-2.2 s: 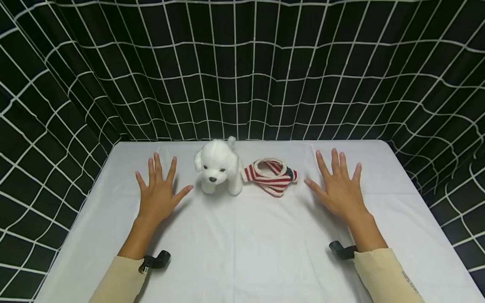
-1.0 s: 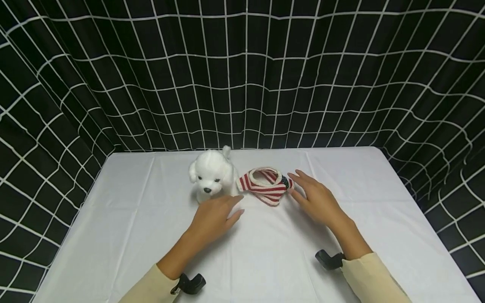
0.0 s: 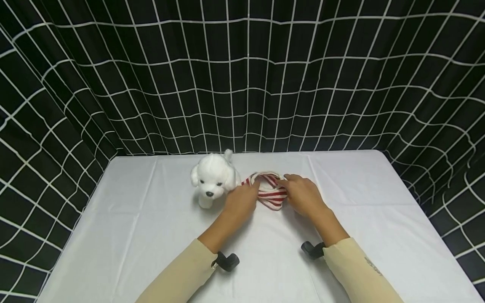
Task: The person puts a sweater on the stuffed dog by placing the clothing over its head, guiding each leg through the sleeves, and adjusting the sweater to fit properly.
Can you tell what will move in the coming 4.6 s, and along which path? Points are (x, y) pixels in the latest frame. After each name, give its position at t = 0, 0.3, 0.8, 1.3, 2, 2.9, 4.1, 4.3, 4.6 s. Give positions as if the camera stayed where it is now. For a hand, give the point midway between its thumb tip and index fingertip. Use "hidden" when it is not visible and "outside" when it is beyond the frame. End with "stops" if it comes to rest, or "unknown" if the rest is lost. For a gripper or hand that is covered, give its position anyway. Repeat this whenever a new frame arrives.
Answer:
red and white striped sweater: (269, 192) (269, 193) (272, 195) (268, 193) (227, 172) (219, 167) (216, 165) stops
left hand: (265, 186) (261, 186) (262, 186) (259, 187) (220, 169) (210, 163) (208, 161) (210, 165) (205, 168)
right hand: (290, 183) (292, 186) (293, 187) (290, 180) (255, 156) (254, 163) (249, 162) (249, 161) (254, 165)

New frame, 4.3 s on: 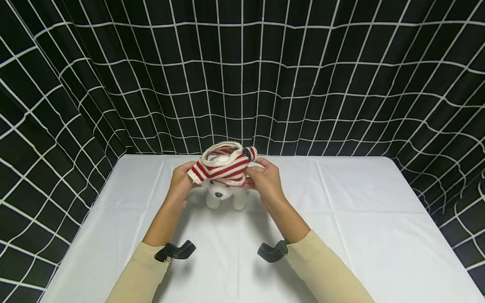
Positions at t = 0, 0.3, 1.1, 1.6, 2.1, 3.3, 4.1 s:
white stuffed dog: (224, 191) (224, 191) (219, 191) (215, 191) (222, 176) stops
red and white striped sweater: (225, 166) (224, 167) (218, 168) (218, 168) (224, 187) stops
left hand: (218, 165) (213, 169) (223, 186) (230, 186) (227, 185) (214, 184) (210, 153)
right hand: (257, 163) (262, 167) (242, 171) (235, 180) (233, 206) (256, 189) (256, 156)

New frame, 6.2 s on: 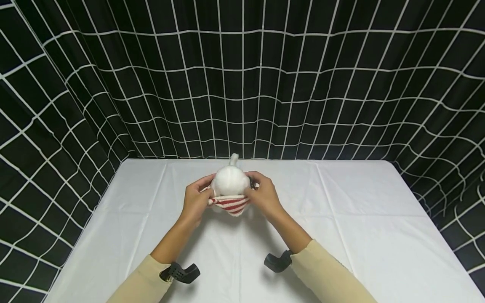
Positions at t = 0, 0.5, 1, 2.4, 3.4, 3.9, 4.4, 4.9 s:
red and white striped sweater: (231, 204) (228, 199) (223, 198) (225, 206) (223, 202) (226, 204) stops
left hand: (227, 182) (223, 177) (235, 191) (245, 216) (235, 194) (221, 193) (219, 179) (220, 178)
right hand: (255, 181) (256, 174) (235, 171) (237, 170) (239, 167) (258, 163) (260, 177) (260, 178)

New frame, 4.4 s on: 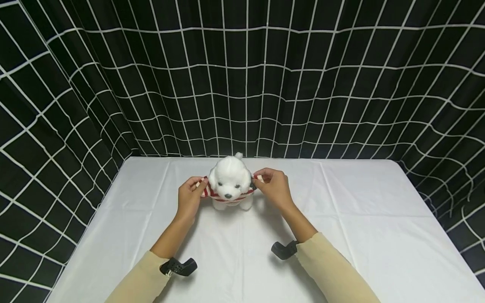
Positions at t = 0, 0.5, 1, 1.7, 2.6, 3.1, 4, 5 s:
white stuffed dog: (231, 181) (231, 181) (230, 182) (246, 189) (268, 218) (268, 218) (265, 222) (268, 223)
red and white striped sweater: (230, 199) (230, 200) (230, 199) (246, 202) (266, 200) (262, 199) (256, 198) (255, 201)
left hand: (222, 178) (223, 177) (228, 177) (244, 177) (258, 192) (255, 194) (256, 195) (258, 203)
right hand: (263, 176) (263, 177) (258, 178) (266, 178) (288, 198) (281, 186) (265, 197) (266, 198)

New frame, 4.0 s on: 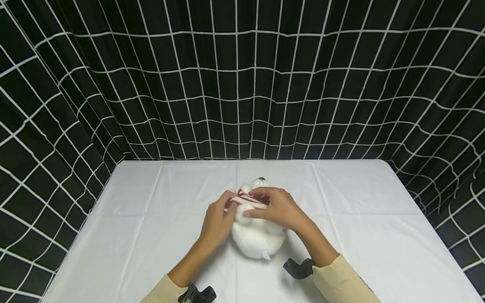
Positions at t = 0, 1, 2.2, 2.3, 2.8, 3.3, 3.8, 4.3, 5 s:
red and white striped sweater: (249, 199) (248, 202) (250, 204) (252, 206) (247, 208) (246, 210) (247, 212) (249, 215) (250, 219)
right hand: (257, 198) (259, 199) (272, 194) (270, 192) (256, 192) (260, 193) (262, 193) (264, 193) (261, 196)

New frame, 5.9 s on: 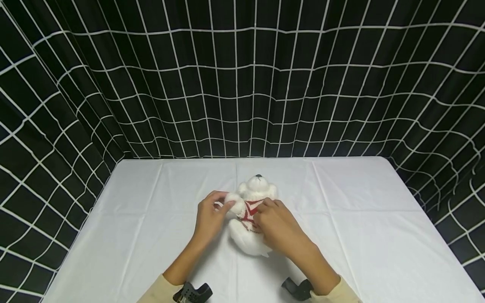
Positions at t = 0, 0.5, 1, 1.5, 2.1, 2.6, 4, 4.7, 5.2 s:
red and white striped sweater: (251, 211) (250, 208) (255, 205) (256, 207) (261, 208) (262, 205) (265, 208) stops
left hand: (245, 194) (262, 207) (268, 204) (271, 201) (269, 201) (265, 207) (273, 204) (269, 205) (266, 205)
right hand: (269, 220) (270, 208) (276, 205) (274, 212) (271, 203) (278, 196) (281, 199) (276, 201) (281, 201)

